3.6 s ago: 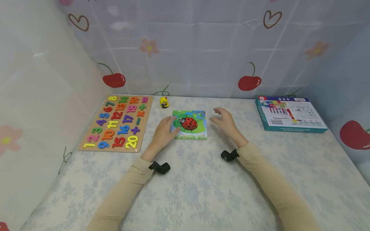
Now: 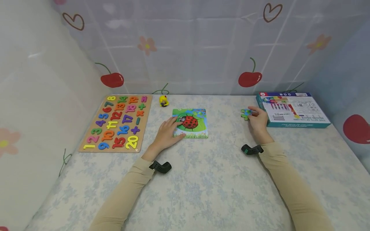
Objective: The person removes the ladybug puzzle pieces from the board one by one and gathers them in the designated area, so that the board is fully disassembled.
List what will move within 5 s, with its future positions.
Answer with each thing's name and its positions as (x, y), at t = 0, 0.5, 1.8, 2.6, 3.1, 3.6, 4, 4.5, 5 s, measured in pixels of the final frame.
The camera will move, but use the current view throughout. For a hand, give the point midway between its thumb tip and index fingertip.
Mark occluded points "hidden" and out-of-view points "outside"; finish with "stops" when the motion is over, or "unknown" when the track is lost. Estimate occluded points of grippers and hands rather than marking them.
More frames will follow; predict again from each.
blue, green and red edge puzzle piece: (190, 114) (190, 114) (190, 114) (189, 113) (203, 109) (229, 111) stops
right hand: (251, 111) (247, 110) (194, 115) (196, 111) (212, 106) (238, 108) (239, 107) (222, 107) (191, 112)

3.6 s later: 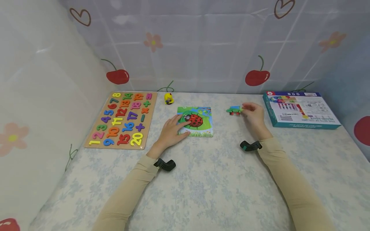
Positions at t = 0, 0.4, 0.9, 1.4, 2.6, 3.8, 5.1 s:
green corner puzzle piece with ladybug eye: (183, 112) (183, 112) (183, 112) (183, 112) (183, 112) (218, 111) (218, 111)
right hand: (244, 107) (245, 106) (228, 106) (196, 110) (190, 108) (222, 108) (206, 120)

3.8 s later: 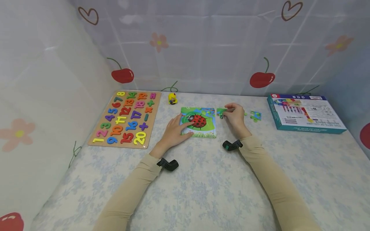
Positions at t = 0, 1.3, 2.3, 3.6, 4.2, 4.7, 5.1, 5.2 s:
light green puzzle piece with red tab: (208, 123) (208, 123) (207, 120) (254, 126) stops
right hand: (226, 110) (210, 121) (210, 118) (262, 122) (258, 121) (214, 120) (202, 121) (201, 121)

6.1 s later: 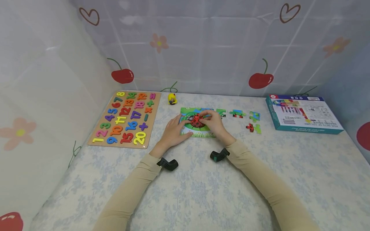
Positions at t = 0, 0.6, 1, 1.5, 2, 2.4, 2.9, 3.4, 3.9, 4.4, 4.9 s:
red black-spotted puzzle piece: (197, 119) (209, 117) (237, 121) (239, 126) stops
green puzzle piece with ladybug face: (188, 120) (188, 120) (188, 120) (188, 120) (188, 120) (188, 120) (188, 120) (187, 120) (187, 119) (188, 116) (213, 117)
right hand: (201, 118) (213, 115) (242, 117) (244, 121) (239, 120) (211, 121) (191, 121) (191, 119) (193, 116) (195, 113) (221, 115)

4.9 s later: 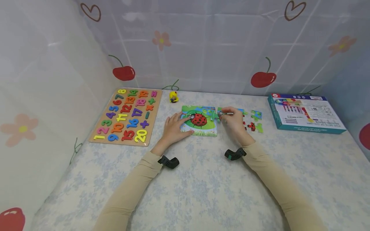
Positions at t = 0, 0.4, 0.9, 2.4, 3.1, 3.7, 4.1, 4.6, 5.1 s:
green puzzle piece with ladybug face: (214, 116) (224, 121) stops
green and white corner puzzle piece: (210, 131) (210, 131) (210, 131) (210, 128) (249, 138) (258, 142) stops
right hand: (222, 114) (230, 118) (223, 121) (213, 125) (253, 135) (263, 139) (245, 133) (206, 126) (201, 128)

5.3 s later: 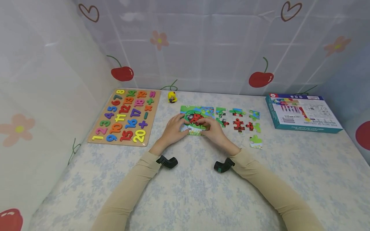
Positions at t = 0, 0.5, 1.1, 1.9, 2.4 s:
green and white edge puzzle piece: (196, 130) (217, 130) (241, 139) stops
right hand: (200, 126) (224, 126) (247, 133) (194, 125) (188, 126)

